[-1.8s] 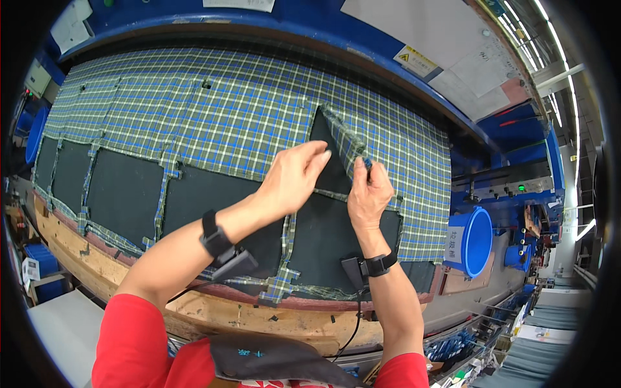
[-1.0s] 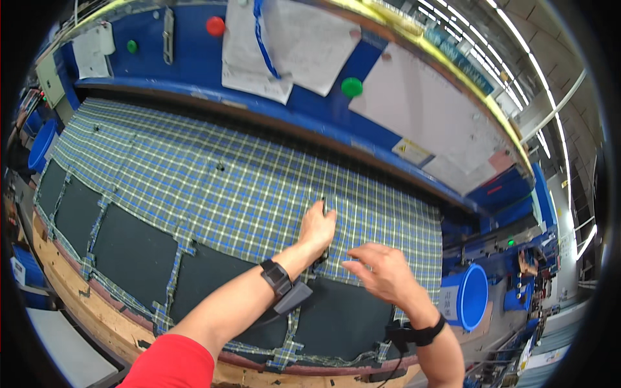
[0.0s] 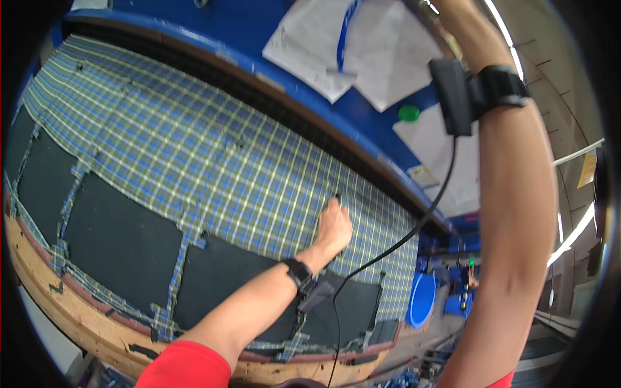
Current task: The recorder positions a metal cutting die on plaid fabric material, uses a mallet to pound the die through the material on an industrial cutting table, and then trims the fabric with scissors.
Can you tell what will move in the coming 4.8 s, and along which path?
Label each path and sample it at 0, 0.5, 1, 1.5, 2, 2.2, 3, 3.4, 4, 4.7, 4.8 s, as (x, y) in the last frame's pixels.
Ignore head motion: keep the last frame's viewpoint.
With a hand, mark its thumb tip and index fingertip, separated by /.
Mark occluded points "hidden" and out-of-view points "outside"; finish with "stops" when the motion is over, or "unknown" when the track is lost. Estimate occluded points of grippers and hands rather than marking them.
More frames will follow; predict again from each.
blue-handled scissors with ribbon: (440, 40) (474, 130) (375, 199) (364, 195) (357, 193) (359, 191) (367, 194) (363, 191) (367, 195) (381, 201) (380, 199)
right hand: outside (461, 142)/(460, 121) (374, 218)/(397, 188) (364, 206)/(383, 184) (355, 206)/(380, 179) (355, 203)/(381, 180) (359, 211)/(400, 193) (355, 209)/(396, 194) (364, 213)/(397, 199) (368, 216)/(403, 205) (367, 213)/(404, 202)

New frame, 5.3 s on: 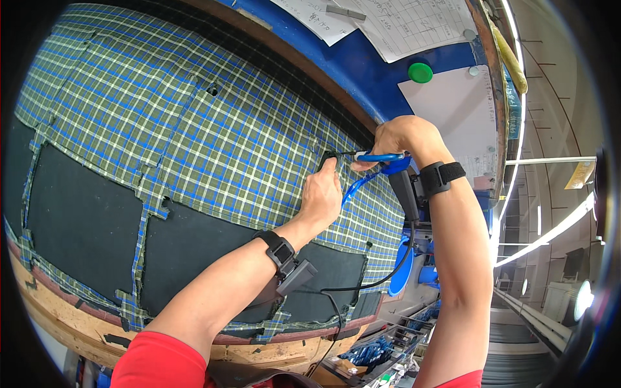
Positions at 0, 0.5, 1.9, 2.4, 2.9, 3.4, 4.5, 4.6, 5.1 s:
blue-handled scissors with ribbon: (365, 156) (368, 162) (391, 249) stops
cut stack of plaid fabric panels: (350, 207) (351, 209) (348, 219) (347, 218) (354, 222) (348, 220) (344, 219) (342, 218) (330, 211)
left hand: (337, 172)/(334, 158) (338, 173)/(339, 160) (323, 221)/(342, 207) stops
right hand: (352, 172)/(392, 159) (362, 183)/(399, 164) (350, 198)/(359, 195) (358, 202)/(368, 199) (363, 200)/(375, 198) (353, 201)/(364, 199) (344, 194)/(354, 198) (343, 193)/(351, 197) (342, 188)/(349, 181)

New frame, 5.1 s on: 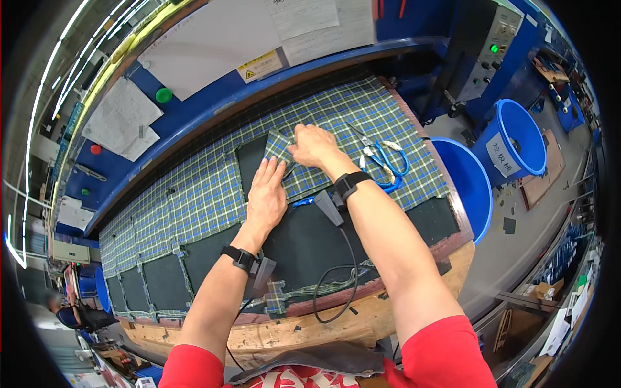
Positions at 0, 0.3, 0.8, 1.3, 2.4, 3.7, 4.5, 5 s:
blue-handled scissors with ribbon: (374, 150) (374, 150) (365, 151) (375, 156) (391, 159) (393, 148) (340, 111) (335, 112)
cut stack of plaid fabric panels: (303, 173) (305, 172) (293, 165) (290, 164) (290, 162) (297, 166) (309, 163) (309, 163)
left hand: (276, 184)/(283, 163) (278, 185)/(283, 165) (251, 162)/(250, 159) (257, 164)/(238, 163) (248, 160)/(234, 156) (298, 127)/(277, 136) (307, 128)/(309, 123) (307, 128)/(310, 122)
right hand: (291, 150)/(302, 136) (301, 146)/(302, 140) (388, 154)/(395, 145) (402, 172)/(410, 163) (403, 174)/(416, 165) (396, 170)/(418, 170) (336, 120)/(375, 138) (327, 116)/(366, 139)

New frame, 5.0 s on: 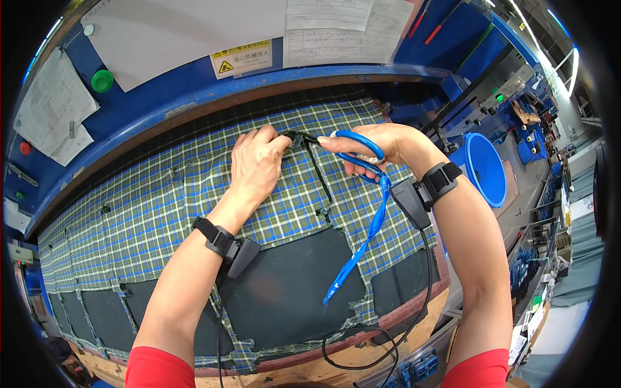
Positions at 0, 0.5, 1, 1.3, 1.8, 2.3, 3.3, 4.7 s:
blue-handled scissors with ribbon: (338, 145) (342, 150) (406, 204) (398, 206) (391, 197) (384, 224) (359, 241) (364, 240)
cut stack of plaid fabric panels: (279, 194) (281, 196) (277, 194) (277, 194) (275, 198) (260, 204) (260, 204) (251, 206)
left hand: (281, 149)/(287, 142) (280, 149)/(284, 144) (292, 141)/(286, 130) (284, 153)/(297, 145) (264, 152)/(278, 145) (229, 168)/(253, 155) (218, 178)/(245, 166) (207, 194)/(234, 183)
right hand: (317, 143)/(355, 174) (323, 150)/(359, 174) (388, 211)/(415, 220) (383, 222)/(417, 215) (379, 212)/(413, 206) (374, 251)/(411, 220) (350, 220)/(358, 267) (345, 239)/(371, 270)

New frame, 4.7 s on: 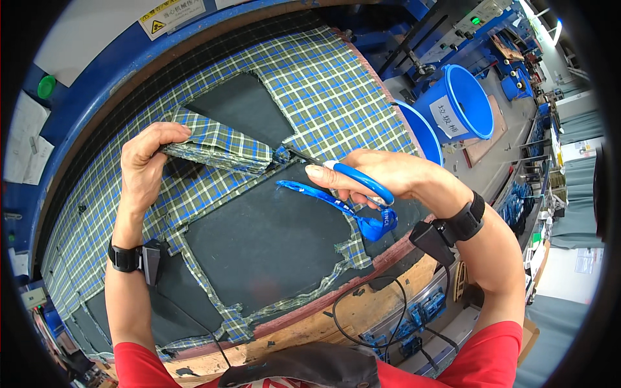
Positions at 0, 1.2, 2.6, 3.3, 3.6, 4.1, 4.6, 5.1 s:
blue-handled scissors with ribbon: (335, 170) (300, 279) (277, 270) stops
cut stack of plaid fabric panels: (209, 158) (201, 162) (219, 144) (193, 131) (262, 77) (475, 331) (427, 369) (420, 371)
left hand: (162, 158)/(185, 138) (170, 124)/(192, 104) (203, 90)/(219, 76) (127, 172)/(127, 157) (172, 246)/(174, 218) (390, 344)/(402, 321) (421, 362)/(432, 352) (435, 352)/(442, 348)
right hand: (309, 170)/(352, 205) (315, 295)/(336, 274) (228, 118)/(260, 83) (167, 53)/(198, 43) unknown

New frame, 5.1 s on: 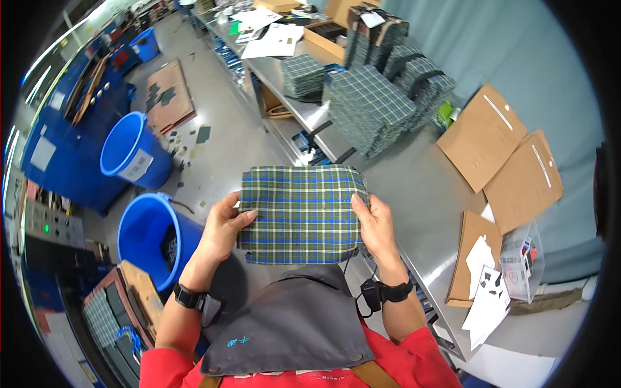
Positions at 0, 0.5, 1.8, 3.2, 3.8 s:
cut stack of plaid fabric panels: (302, 214) (312, 211) (340, 183) (338, 184) (335, 185)
left hand: (256, 212)/(260, 194) (275, 190)/(283, 180) (312, 157)/(316, 143) (309, 157)/(315, 145) (304, 164)/(304, 141)
right hand: (354, 195)/(353, 208) (366, 218)/(363, 228) (383, 203)/(382, 215) (380, 204)/(381, 215) (384, 209)/(387, 216)

